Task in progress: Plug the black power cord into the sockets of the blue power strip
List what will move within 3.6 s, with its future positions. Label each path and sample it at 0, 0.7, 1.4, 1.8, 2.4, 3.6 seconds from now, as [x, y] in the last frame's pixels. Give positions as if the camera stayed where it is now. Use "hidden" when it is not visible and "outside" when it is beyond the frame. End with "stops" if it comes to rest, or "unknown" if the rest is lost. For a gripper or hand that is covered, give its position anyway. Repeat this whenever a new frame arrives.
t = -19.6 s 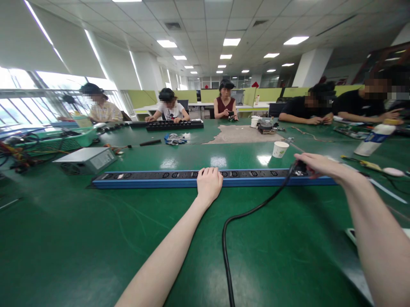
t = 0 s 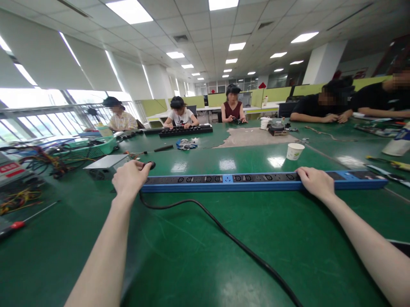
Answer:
black power cord: [223, 220] [238, 215] [240, 221] [206, 215] [202, 217] [204, 219]

